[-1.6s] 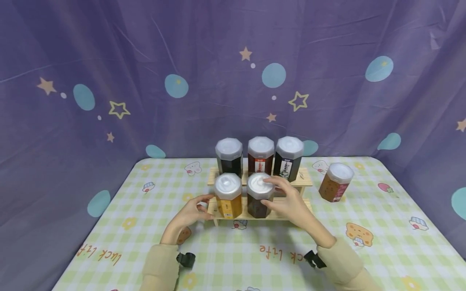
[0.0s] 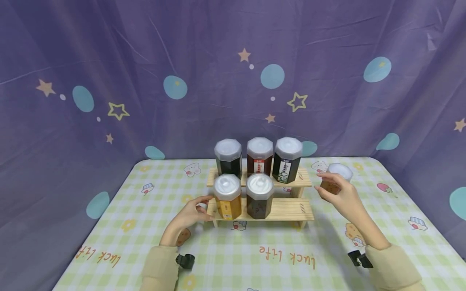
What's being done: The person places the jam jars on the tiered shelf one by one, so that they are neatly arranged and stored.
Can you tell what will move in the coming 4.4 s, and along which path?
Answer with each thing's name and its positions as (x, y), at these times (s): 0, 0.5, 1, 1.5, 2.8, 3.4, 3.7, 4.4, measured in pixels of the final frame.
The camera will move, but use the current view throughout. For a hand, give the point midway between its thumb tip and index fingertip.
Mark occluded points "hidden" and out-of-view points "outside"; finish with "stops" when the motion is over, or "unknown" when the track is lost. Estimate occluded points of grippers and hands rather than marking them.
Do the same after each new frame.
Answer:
right hand: (311, 180) (327, 177) (334, 175) (337, 174) (332, 173) stops

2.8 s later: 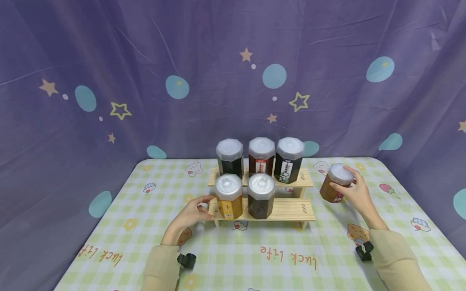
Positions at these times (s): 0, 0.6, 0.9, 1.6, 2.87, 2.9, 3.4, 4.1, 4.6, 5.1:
amber jam jar with pink label: (336, 184) (337, 183) (336, 183) (336, 183) (342, 183) (342, 183) (339, 183) (328, 187) (320, 189) (309, 192)
right hand: (333, 174) (332, 175) (332, 175) (332, 175) (337, 174) (337, 174) (333, 175) (323, 178) (315, 182) (303, 185)

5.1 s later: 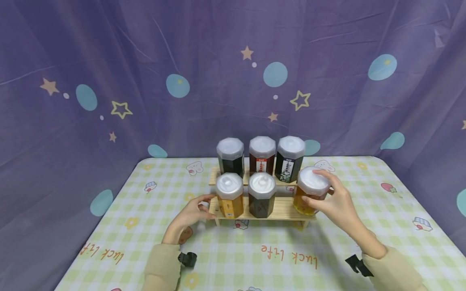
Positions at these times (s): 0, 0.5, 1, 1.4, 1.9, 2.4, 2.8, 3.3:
amber jam jar with pink label: (310, 192) (304, 193) (298, 195) (296, 196) stops
right hand: (304, 184) (297, 186) (291, 188) (289, 190) stops

